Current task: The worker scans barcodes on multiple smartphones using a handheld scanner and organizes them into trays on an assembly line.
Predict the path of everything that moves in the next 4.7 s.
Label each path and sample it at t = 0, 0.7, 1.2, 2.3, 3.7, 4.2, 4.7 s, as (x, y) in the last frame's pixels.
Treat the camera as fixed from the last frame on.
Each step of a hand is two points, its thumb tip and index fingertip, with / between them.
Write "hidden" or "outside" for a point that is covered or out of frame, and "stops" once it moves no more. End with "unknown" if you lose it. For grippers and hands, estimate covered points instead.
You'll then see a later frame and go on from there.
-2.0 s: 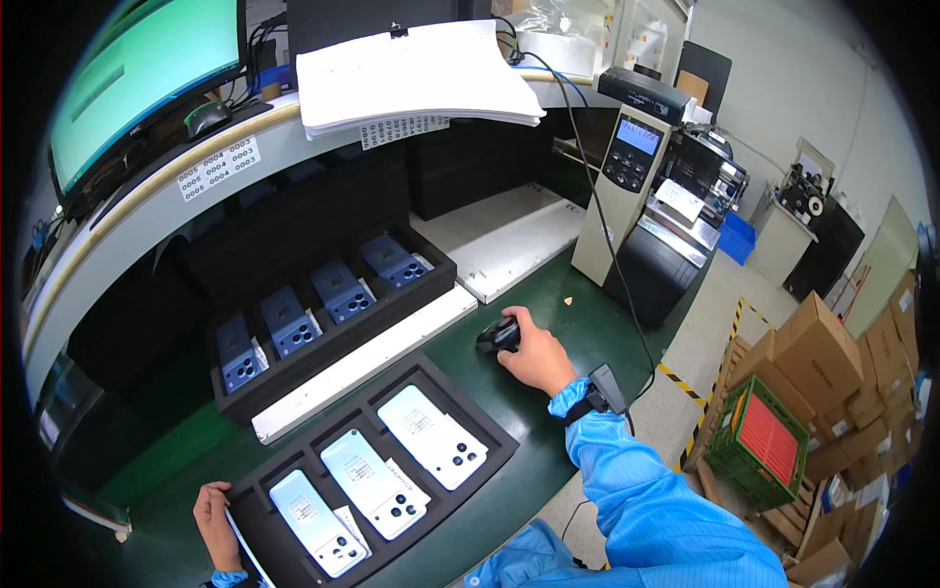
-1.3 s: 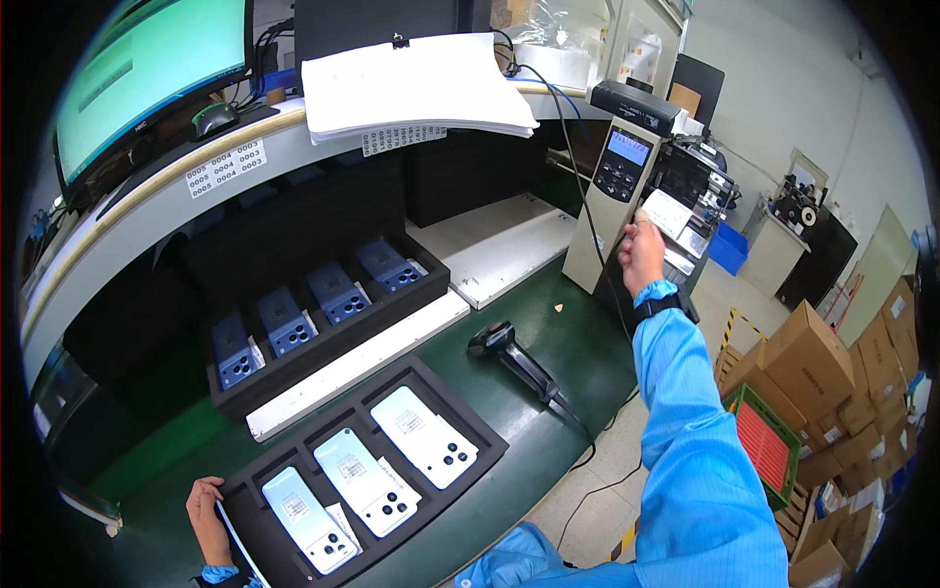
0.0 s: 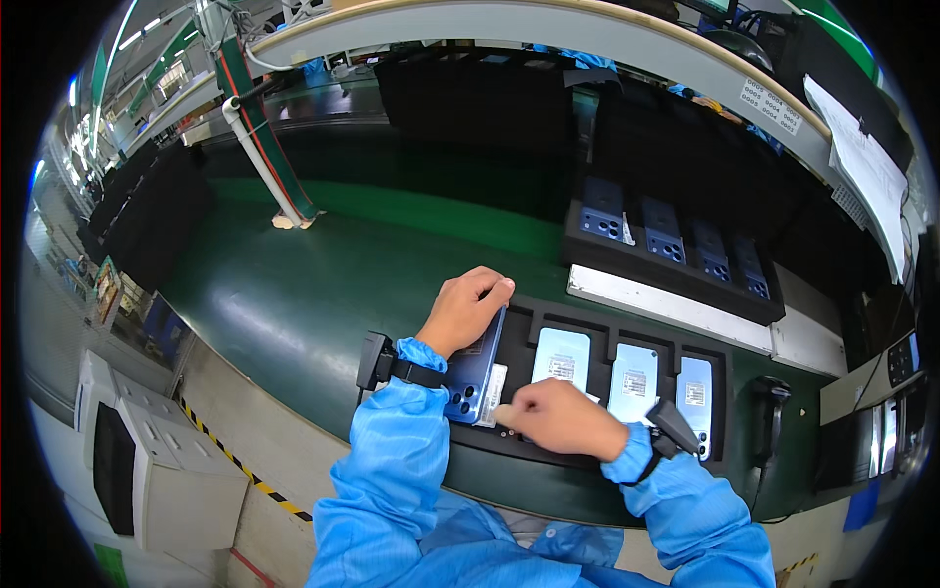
white printed barcode label: (492, 395) (482, 396) (496, 387) (613, 227) hidden hidden hidden
black foam tray of phones: (595, 385) (583, 391) (611, 390) (675, 247) (674, 227) (681, 227) (681, 227)
blue smartphone: (474, 365) (464, 363) (474, 373) (601, 204) stops
left hand: (503, 281)/(502, 299) (432, 357)/(421, 313) (413, 348)/(416, 340) (567, 192)/(564, 200) (589, 254)/(546, 221) unknown
right hand: (501, 416)/(524, 428) (703, 460)/(716, 450) (773, 433)/(754, 443) (774, 300)/(776, 308) (780, 299)/(771, 304) (724, 236)/(710, 227) (709, 258)/(694, 262)

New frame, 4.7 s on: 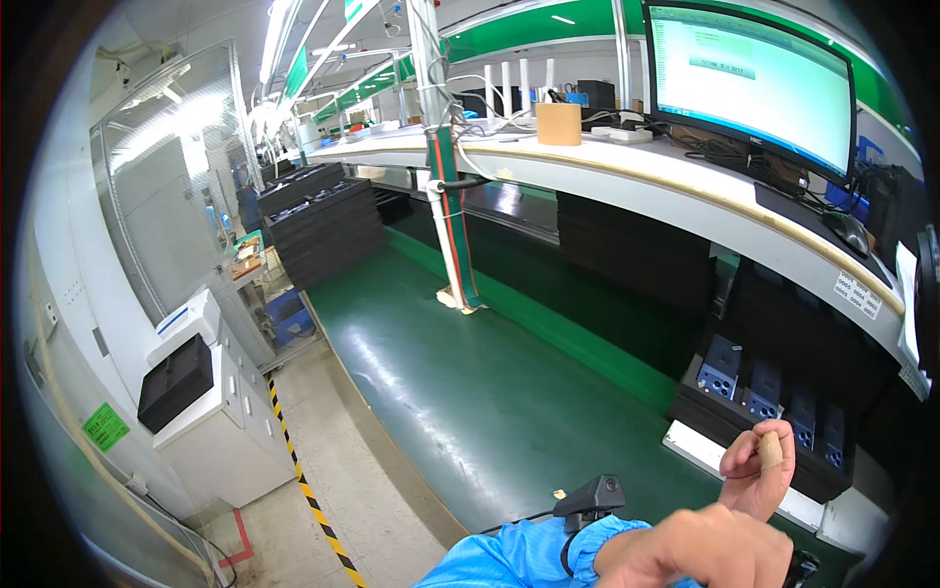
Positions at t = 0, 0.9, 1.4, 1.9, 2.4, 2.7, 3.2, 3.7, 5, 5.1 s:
left hand: outside (780, 579)/(817, 524) (800, 580)/(827, 519) (798, 585)/(871, 466) (803, 537)/(828, 452) (797, 533)/(823, 462) (800, 544)/(826, 471) (790, 554)/(810, 503) (768, 547)/(767, 523) (769, 549)/(768, 524)
right hand: (771, 431)/(759, 433) (761, 526)/(767, 466) (791, 509)/(807, 443) (834, 473)/(829, 410) (844, 445)/(860, 392) (845, 445)/(859, 401) (846, 465)/(860, 411) (862, 483)/(853, 414) (852, 474)/(850, 414) (850, 474)/(851, 415)

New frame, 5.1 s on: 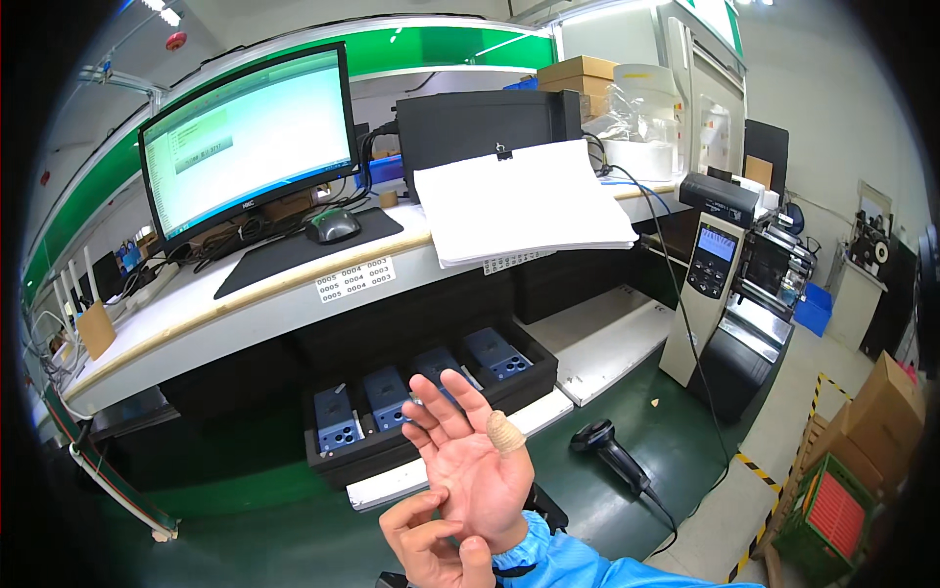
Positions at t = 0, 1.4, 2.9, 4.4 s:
left hand: (484, 537)/(458, 521) (453, 558)/(435, 540) (469, 561)/(445, 555) (484, 538)/(449, 543)
right hand: (498, 410)/(443, 372) (406, 459)/(353, 446) (370, 474)/(324, 451) (372, 473)/(333, 490)

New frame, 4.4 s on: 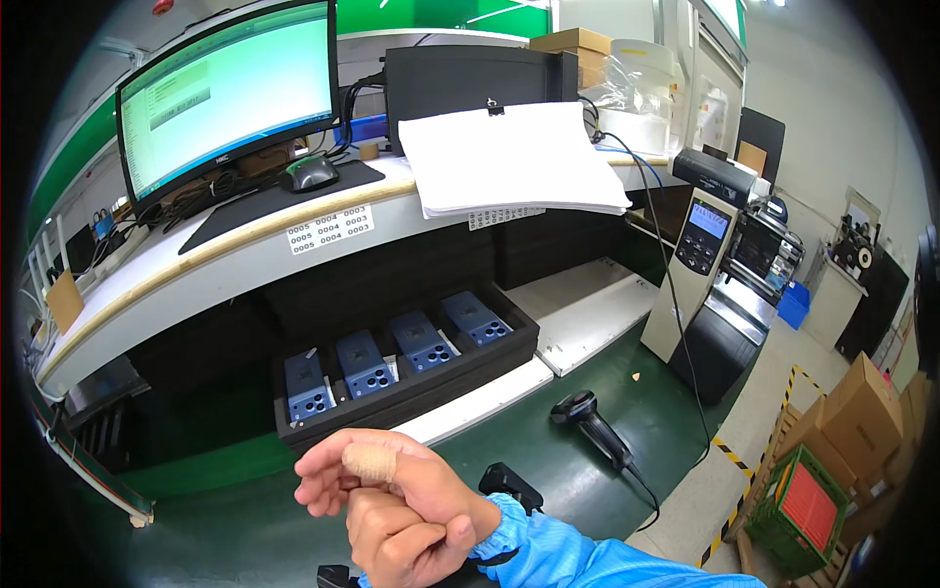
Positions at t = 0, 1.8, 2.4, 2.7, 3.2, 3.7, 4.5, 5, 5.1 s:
left hand: (468, 518)/(429, 523) (454, 536)/(431, 537) (443, 537)/(419, 533) (437, 537)/(410, 534) (436, 535)/(407, 534) (432, 537)/(403, 536) (446, 541)/(418, 533) stops
right hand: (344, 447)/(302, 466) (379, 429)/(327, 451) (323, 462)/(298, 480) (317, 474)/(294, 493) (315, 479)/(295, 501) (311, 480)/(295, 504) (343, 438)/(309, 459) (336, 444)/(304, 466) (336, 443)/(305, 465)

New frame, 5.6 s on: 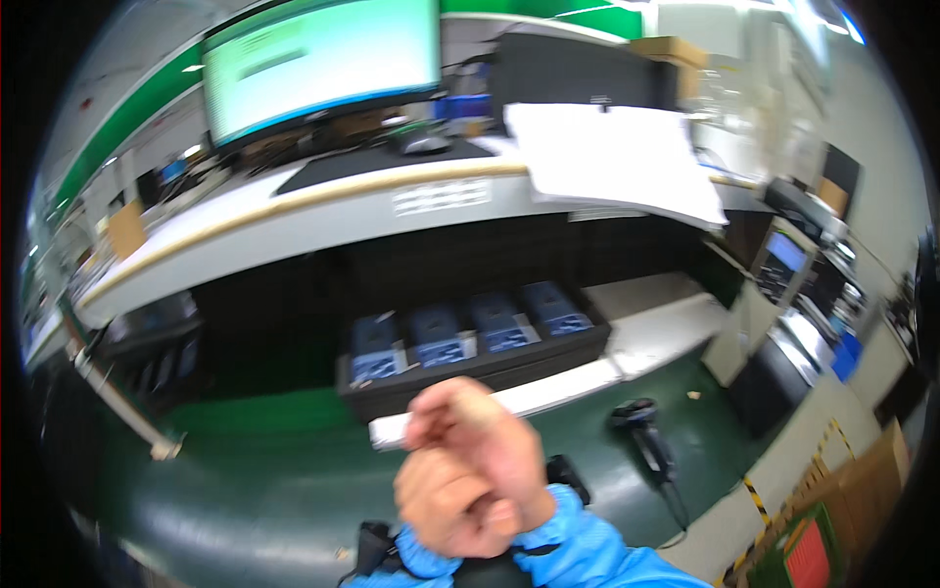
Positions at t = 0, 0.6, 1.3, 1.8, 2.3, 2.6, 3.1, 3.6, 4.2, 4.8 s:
black foam tray of phones: (162, 370) (162, 370) (160, 378) (167, 370) (165, 376) (172, 408) (221, 557) outside (262, 574) (389, 574)
left hand: (521, 507)/(484, 482) (260, 435)/(255, 433) (220, 385)/(189, 372) (204, 391)/(184, 384) (211, 387)/(204, 390) (254, 424)/(247, 427) outside outside outside outside
right hand: (461, 390)/(414, 404) (421, 415)/(394, 423) (503, 584)/(502, 556) (498, 582)/(502, 556) (496, 581)/(494, 554) (492, 575)/(489, 547) (474, 548)/(469, 530) (424, 543)/(416, 522) (296, 490)/(303, 464) (549, 567)/(548, 571)

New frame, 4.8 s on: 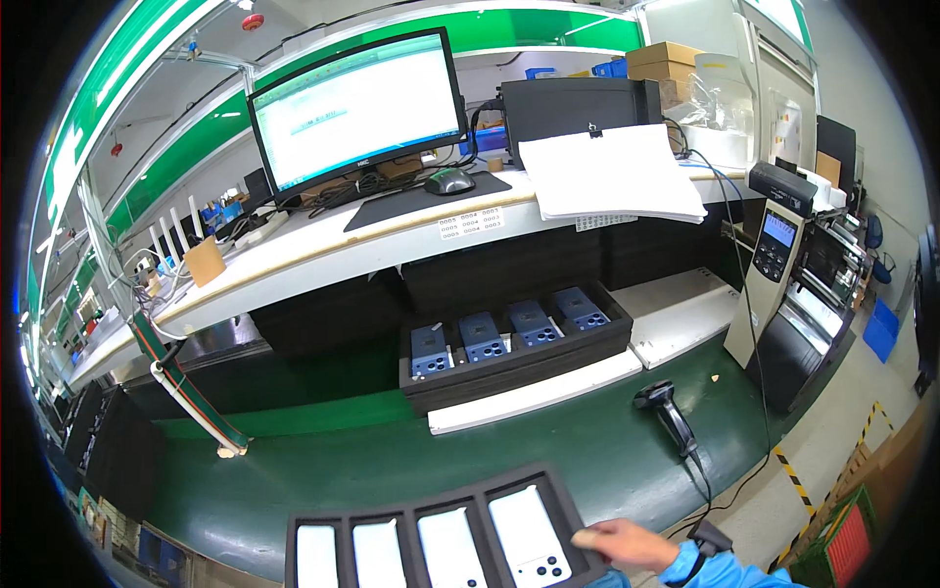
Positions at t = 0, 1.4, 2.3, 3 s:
black handheld barcode scanner: (670, 416) (644, 427) (633, 433) (655, 401)
black foam tray of phones: (433, 547) (450, 493) stops
left hand: outside/(296, 587) (535, 428)/(534, 420) (548, 433)/(546, 426) (557, 417)/(547, 406)
right hand: (577, 536)/(579, 547) (634, 425)/(628, 425) (620, 444)/(625, 435) (648, 406)/(651, 397)

